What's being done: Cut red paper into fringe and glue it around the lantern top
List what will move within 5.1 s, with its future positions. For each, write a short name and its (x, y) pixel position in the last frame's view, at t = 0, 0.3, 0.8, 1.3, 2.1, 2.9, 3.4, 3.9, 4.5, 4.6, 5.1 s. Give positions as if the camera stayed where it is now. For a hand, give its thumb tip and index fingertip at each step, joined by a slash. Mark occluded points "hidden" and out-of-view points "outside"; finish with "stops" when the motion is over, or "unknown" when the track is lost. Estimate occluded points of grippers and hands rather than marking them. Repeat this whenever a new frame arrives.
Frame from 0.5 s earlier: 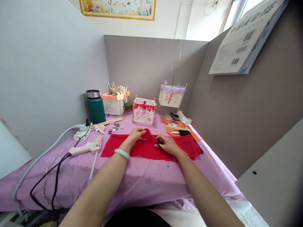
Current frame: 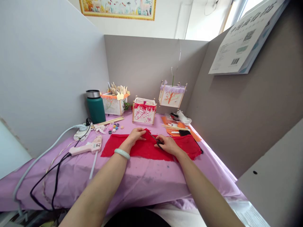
left hand: (148, 132)/(147, 132) (148, 131)/(147, 132) (148, 131)/(147, 132) (148, 131)/(147, 132) (147, 131)/(146, 131) (147, 131)/(147, 131) (147, 131)/(146, 131) (147, 131)/(147, 131) (146, 129)/(145, 130) (143, 128)/(142, 128) (142, 127)/(142, 127)

